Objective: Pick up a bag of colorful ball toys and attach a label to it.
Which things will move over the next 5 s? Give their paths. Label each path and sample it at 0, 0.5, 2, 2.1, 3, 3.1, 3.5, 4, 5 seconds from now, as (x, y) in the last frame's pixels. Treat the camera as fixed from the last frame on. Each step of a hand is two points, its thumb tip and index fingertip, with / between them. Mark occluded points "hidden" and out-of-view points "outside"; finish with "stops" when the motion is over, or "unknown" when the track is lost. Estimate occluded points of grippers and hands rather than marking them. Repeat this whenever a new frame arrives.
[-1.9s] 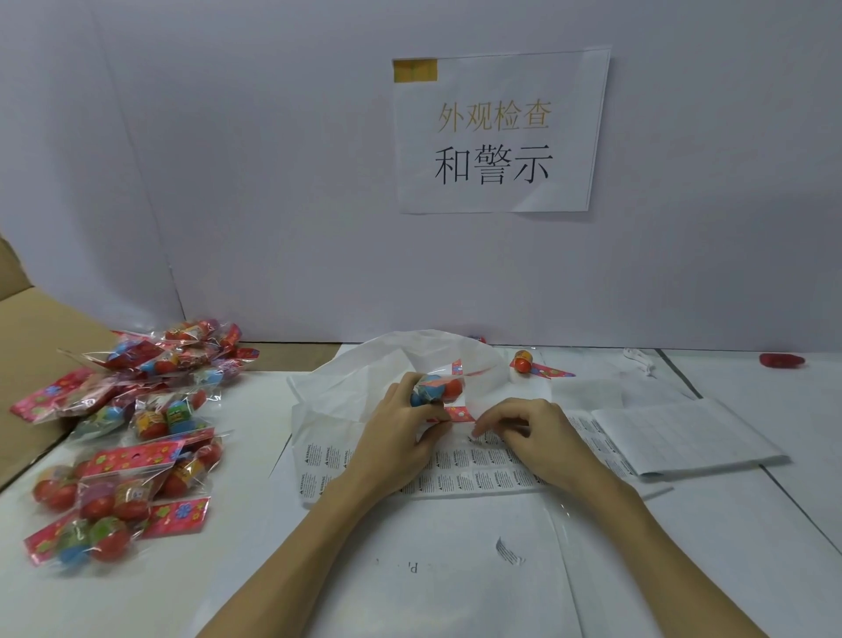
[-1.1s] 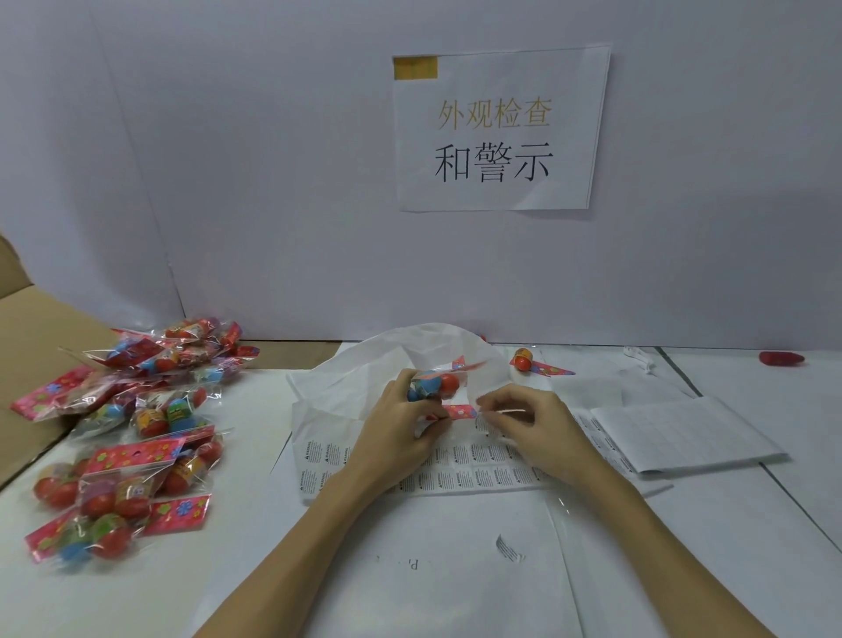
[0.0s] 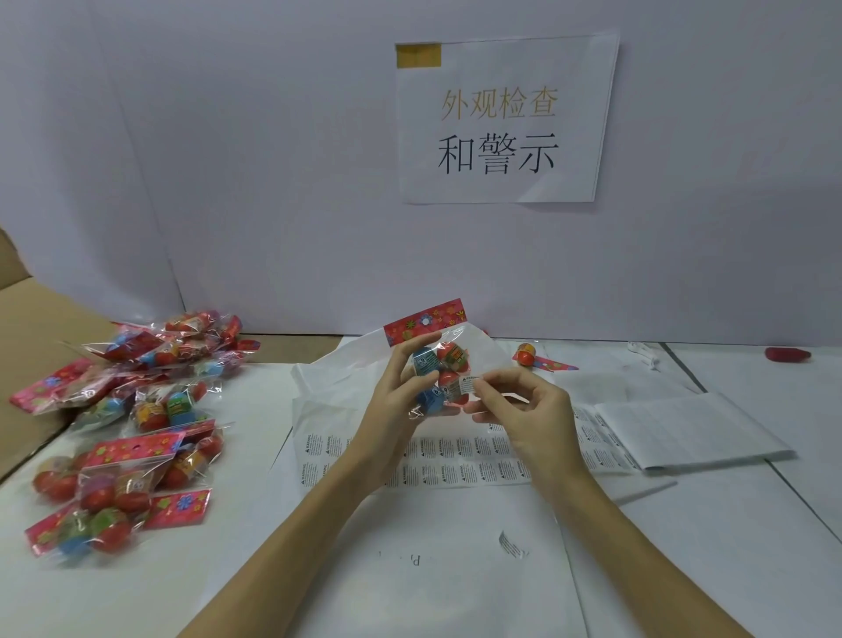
clear bag of colorful balls with red header: (435, 359) (438, 359) (433, 378) (430, 377) (482, 400) (489, 395) (462, 362) (446, 364) (440, 363)
small white printed label: (467, 385) (464, 390) (468, 400) (461, 400) (461, 419) (461, 421) hidden hidden hidden
left hand: (442, 372)/(440, 336) (458, 379)/(443, 333) (423, 358)/(389, 322) (414, 356)/(401, 339) (457, 387)/(464, 382) (456, 378)/(466, 372) (441, 366)/(451, 355) (421, 354)/(408, 332) (436, 374)/(435, 353)
right hand: (477, 383)/(478, 379) (473, 388)/(474, 385) (481, 388)/(476, 390) (475, 394)/(469, 395) (493, 369)/(489, 366) (506, 366)/(495, 361) (474, 379)/(468, 369) (476, 379)/(455, 375) (440, 422)/(457, 347)

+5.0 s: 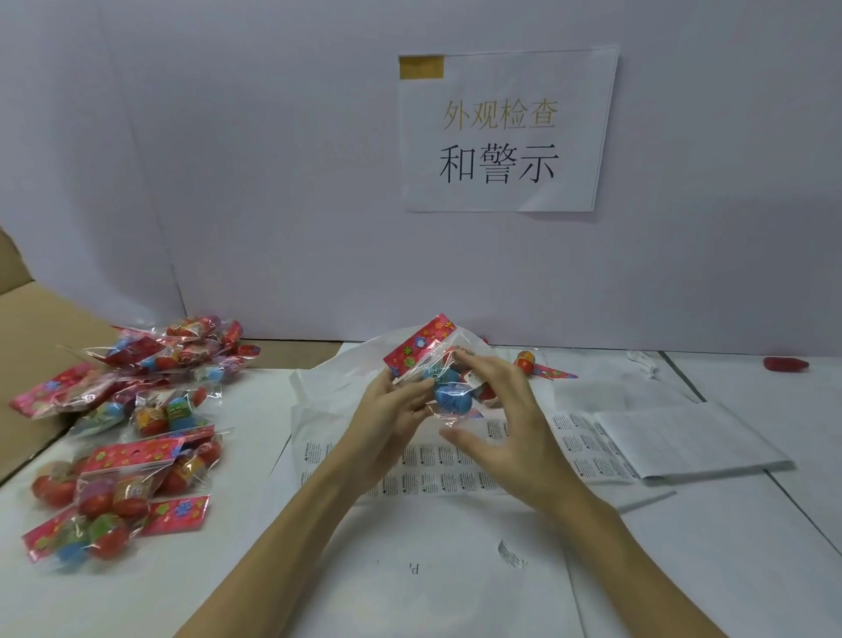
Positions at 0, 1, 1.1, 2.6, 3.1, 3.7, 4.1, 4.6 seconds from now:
clear bag of colorful balls with red header: (441, 371) outside hidden hidden hidden hidden hidden hidden
clear bag of colorful balls with red header: hidden (391, 354) (391, 354) (419, 310) (462, 384) (470, 390) (475, 397) (456, 381)
white sheet of printed labels: (458, 463) (501, 457) (493, 458) (474, 464) stops
left hand: (437, 382)/(435, 360) (461, 423)/(456, 401) (460, 422)/(457, 402) (426, 343)/(421, 328) (460, 386)/(447, 363) (439, 355)/(465, 358) (441, 362)/(458, 361) (418, 359)/(436, 362)
right hand: (440, 429)/(457, 355) (624, 339)/(579, 340) (539, 376)/(519, 378) (474, 424)/(481, 388) (517, 361)/(498, 349) (513, 365)/(486, 366) (515, 363)/(490, 366) (492, 381)/(489, 368)

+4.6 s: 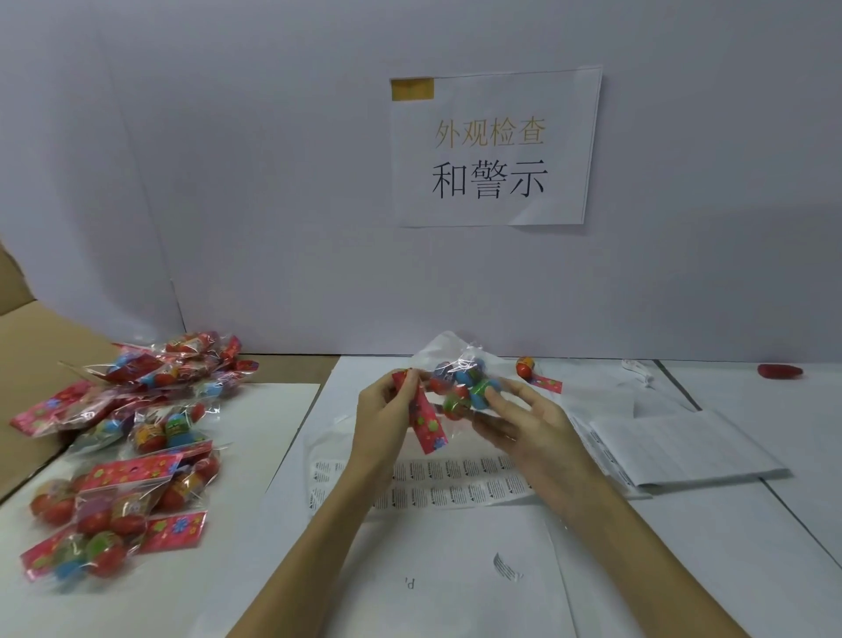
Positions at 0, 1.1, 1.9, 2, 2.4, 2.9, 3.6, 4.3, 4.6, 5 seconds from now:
clear bag of colorful balls with red header: (450, 393) (462, 426) (460, 407) (460, 409) (451, 404) (461, 382) (464, 376) (461, 384) (426, 373) (432, 376)
left hand: (413, 372)/(430, 375) (435, 369)/(442, 376) (441, 370)/(442, 370) (438, 371)/(434, 372) (425, 370)/(421, 369) (418, 367)/(398, 370) (462, 403)/(459, 375) (453, 367)/(478, 368) (438, 377)/(434, 368) (452, 396)/(412, 335)
right hand: (486, 393)/(483, 380) (501, 387)/(485, 402) (495, 381)/(468, 382) (502, 377)/(472, 382) (472, 401)/(459, 402) (484, 413)/(483, 371) (475, 414)/(477, 391) (447, 433)/(454, 372) (493, 403)/(492, 343) (510, 435)/(495, 420)

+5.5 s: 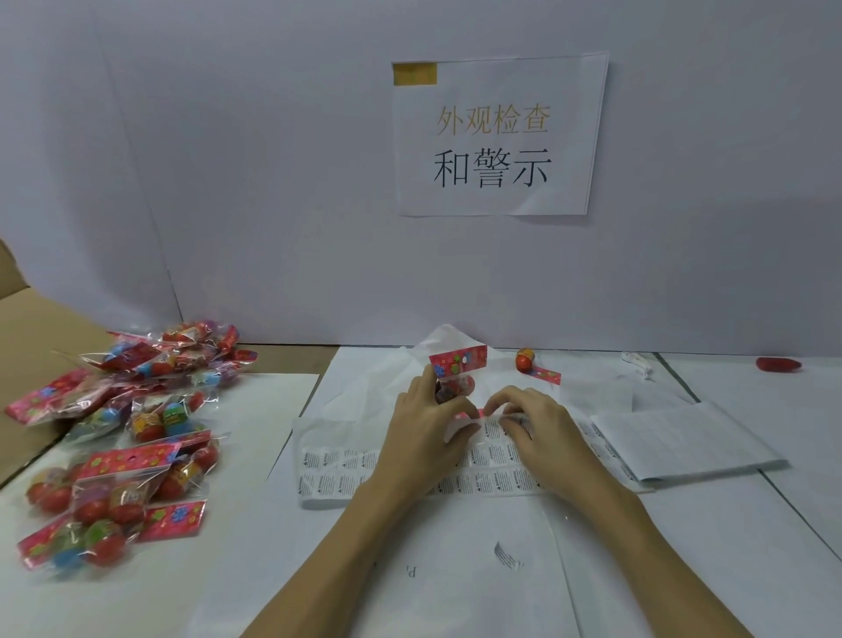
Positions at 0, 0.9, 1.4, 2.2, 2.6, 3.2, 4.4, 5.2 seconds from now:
small white printed label: hidden hidden hidden hidden (478, 428) (478, 427) (478, 429) (497, 401)
left hand: (477, 424)/(474, 413) (464, 419)/(463, 416) (463, 416)/(464, 416) (463, 418)/(463, 420) (461, 413)/(460, 419) (465, 417)/(466, 424) (461, 417)/(463, 425) (460, 398)/(472, 392)
right hand: (506, 420)/(487, 415) (523, 427)/(483, 425) (527, 430)/(479, 421) (528, 432)/(482, 432) (479, 433)/(473, 420) (482, 429)/(474, 419) (504, 430)/(471, 416) (498, 399)/(500, 393)

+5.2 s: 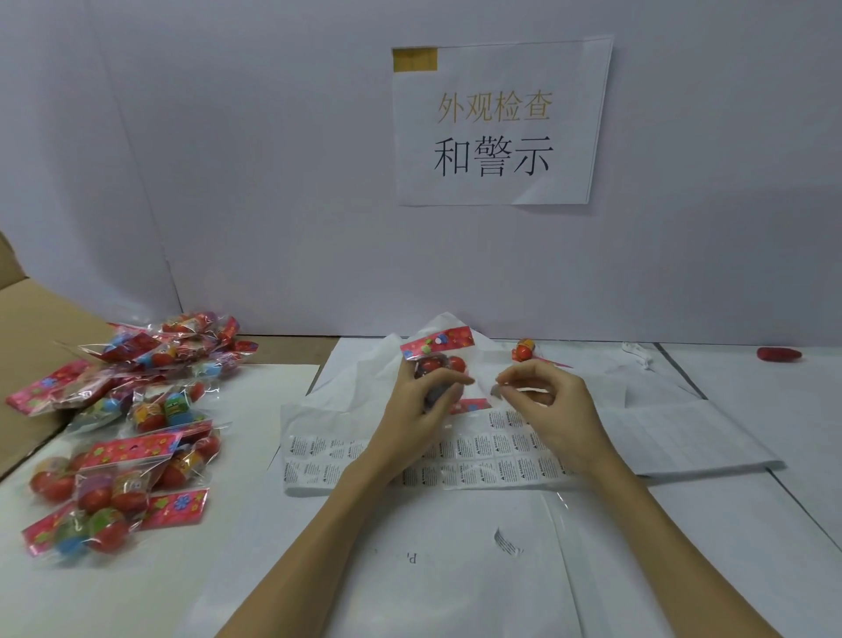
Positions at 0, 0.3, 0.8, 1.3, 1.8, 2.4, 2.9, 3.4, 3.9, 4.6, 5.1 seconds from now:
clear bag of colorful balls with red header: (439, 363) (437, 353) (449, 360) (449, 361) (448, 360) (444, 361) (452, 360) (439, 371) (483, 365) (444, 365) (473, 361)
small white printed label: (497, 391) (512, 355) (477, 380) (477, 381) (476, 381) (469, 379) (478, 381) (473, 389) (470, 396) hidden hidden
left hand: (460, 388)/(472, 382) (452, 363)/(424, 316) (468, 371)/(449, 328) (474, 382)/(449, 330) (473, 381)/(448, 329) (461, 377)/(438, 327) (475, 374)/(441, 318) (418, 343)/(402, 328) (454, 354)/(457, 354) (444, 354)/(438, 340) (449, 357)/(440, 331)
right hand: (498, 389)/(500, 382) (514, 361)/(515, 341) (484, 378)/(487, 370) (485, 379)/(487, 373) (483, 378)/(485, 373) (509, 364)/(516, 353) (485, 370)/(480, 371) (487, 373)/(477, 387) (501, 363)/(493, 361) (500, 362)/(497, 361) (490, 373)/(477, 362)

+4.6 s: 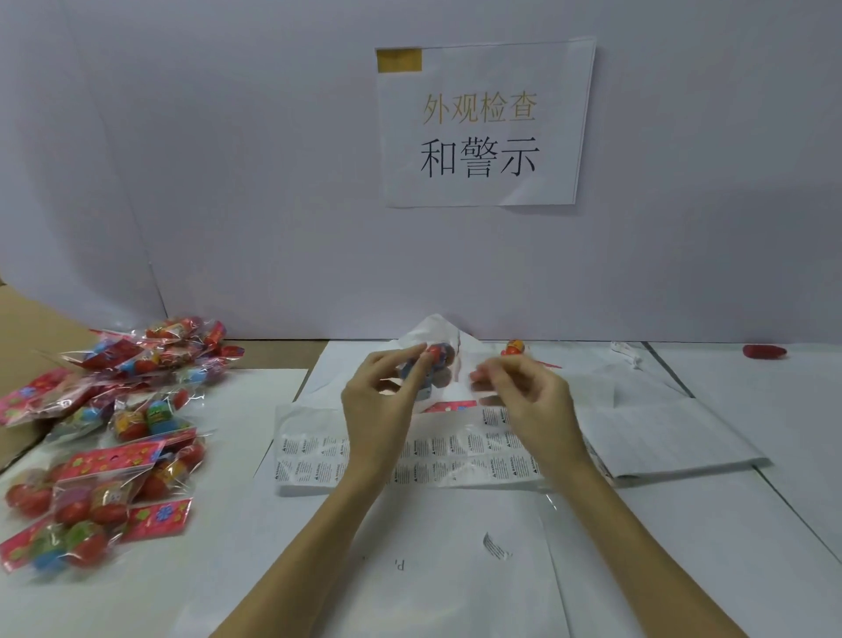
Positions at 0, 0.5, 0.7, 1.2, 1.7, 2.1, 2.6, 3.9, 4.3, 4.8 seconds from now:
clear bag of colorful balls with red header: (432, 368) (461, 364) (464, 361) (443, 365) (501, 358) outside hidden hidden hidden hidden
clear bag of mostly red balls with red header: hidden hidden hidden hidden hidden hidden hidden (426, 333) (440, 315) (415, 307)
left hand: (432, 358)/(426, 343) (436, 360)/(427, 334) (436, 361)/(434, 342) (432, 357)/(439, 345) (386, 338)/(434, 356) (394, 338)/(429, 372) (401, 360)/(409, 366) (407, 341)/(402, 328) (423, 348)/(420, 317) (371, 324)/(383, 305)
right hand: (488, 364)/(485, 363) (478, 375)/(465, 364) (479, 372)/(482, 356) (469, 381)/(478, 356) (505, 367)/(496, 364) outside/(789, 312) (472, 415)/(469, 432) (475, 384)/(464, 372) (437, 428)/(429, 405) (417, 443)/(403, 414)

